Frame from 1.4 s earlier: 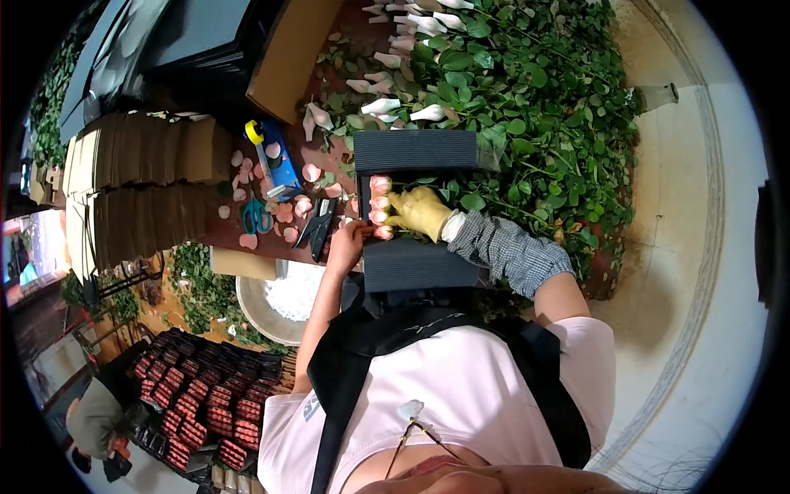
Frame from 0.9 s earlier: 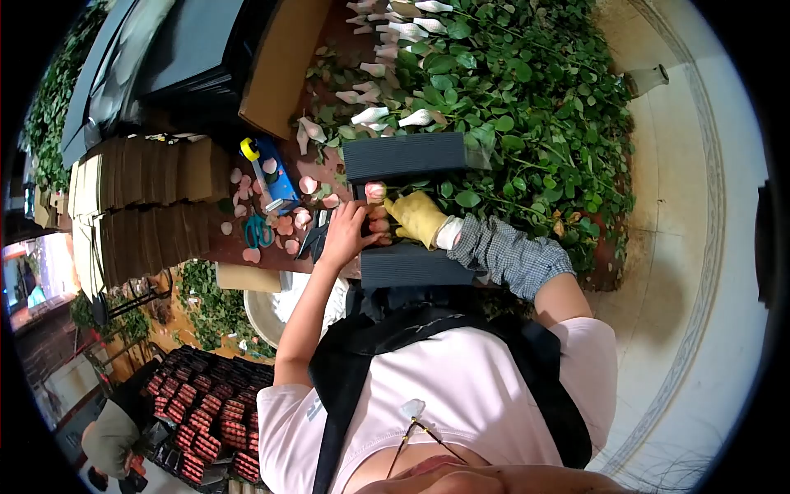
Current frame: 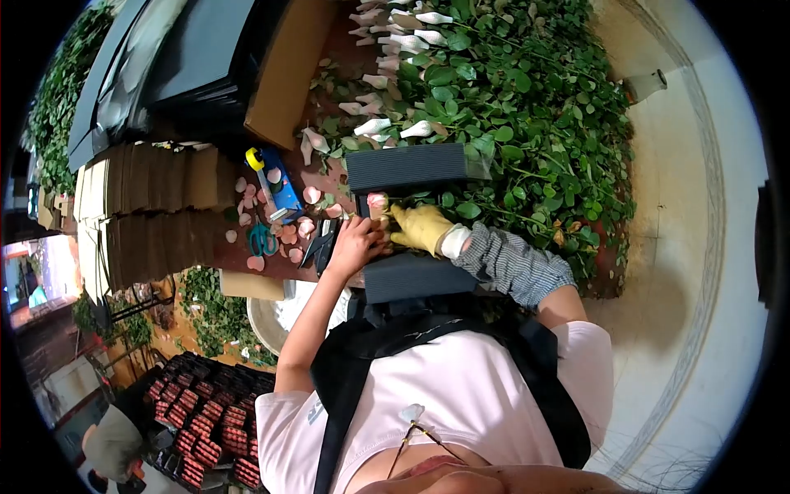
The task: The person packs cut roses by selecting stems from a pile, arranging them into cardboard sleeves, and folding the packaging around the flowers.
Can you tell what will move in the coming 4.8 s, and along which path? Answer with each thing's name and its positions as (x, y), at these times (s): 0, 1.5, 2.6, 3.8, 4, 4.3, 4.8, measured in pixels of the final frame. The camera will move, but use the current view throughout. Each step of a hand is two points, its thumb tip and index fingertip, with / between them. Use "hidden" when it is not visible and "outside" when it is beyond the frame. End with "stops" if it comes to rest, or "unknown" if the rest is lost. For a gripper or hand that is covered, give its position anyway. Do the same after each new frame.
dark grey corrugated wrapping sheet: (406, 167) (406, 167) (407, 144) (404, 146) (404, 154) stops
left hand: (380, 245)/(379, 234) (386, 221)/(387, 221) (348, 231)/(360, 224) (399, 188)/(391, 180) (398, 192)/(389, 173) (234, 195)/(223, 192) (216, 187)/(188, 190)
right hand: (394, 239)/(398, 205) (396, 216)/(391, 203) (482, 232)/(461, 222) (396, 245)/(378, 203) stops

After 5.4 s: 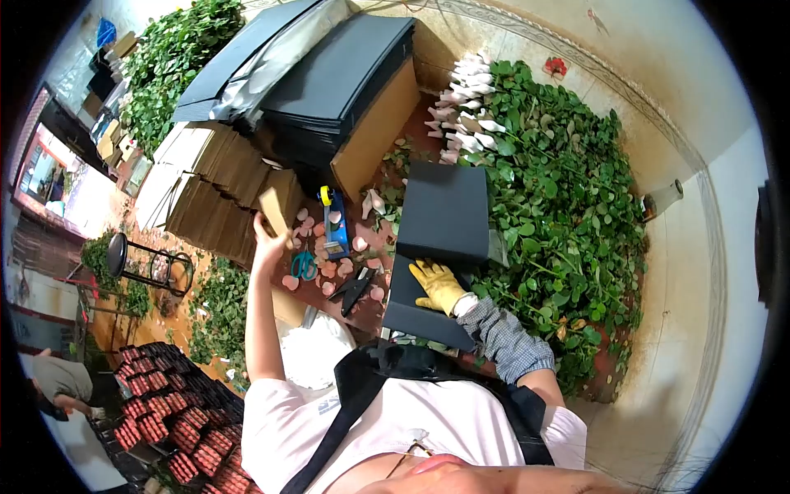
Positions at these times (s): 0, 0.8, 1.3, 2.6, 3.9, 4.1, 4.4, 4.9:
small brown cardboard piece: (273, 212) (414, 288) (419, 283) (419, 266) stops
leafy rose with white bud sleeve: hidden hidden hidden (506, 286) (486, 324) (477, 325) (480, 324) (471, 320)
leafy rose with white bud sleeve: hidden hidden hidden hidden (541, 255) (489, 303) (488, 302) (498, 302)
left hand: (289, 230)/(261, 212) (409, 282)/(396, 281) (415, 295)/(413, 289) (418, 280)/(414, 289) (411, 308)/(418, 292) (410, 308)/(418, 294) (422, 304)/(424, 294) (418, 301)/(420, 281)
right hand: (418, 300)/(413, 264) (428, 291)/(425, 266) (443, 285)/(431, 272) (555, 314)/(551, 295) (583, 292)/(583, 280) (528, 314)/(522, 307) (524, 316)/(519, 313) (530, 328)/(525, 317)

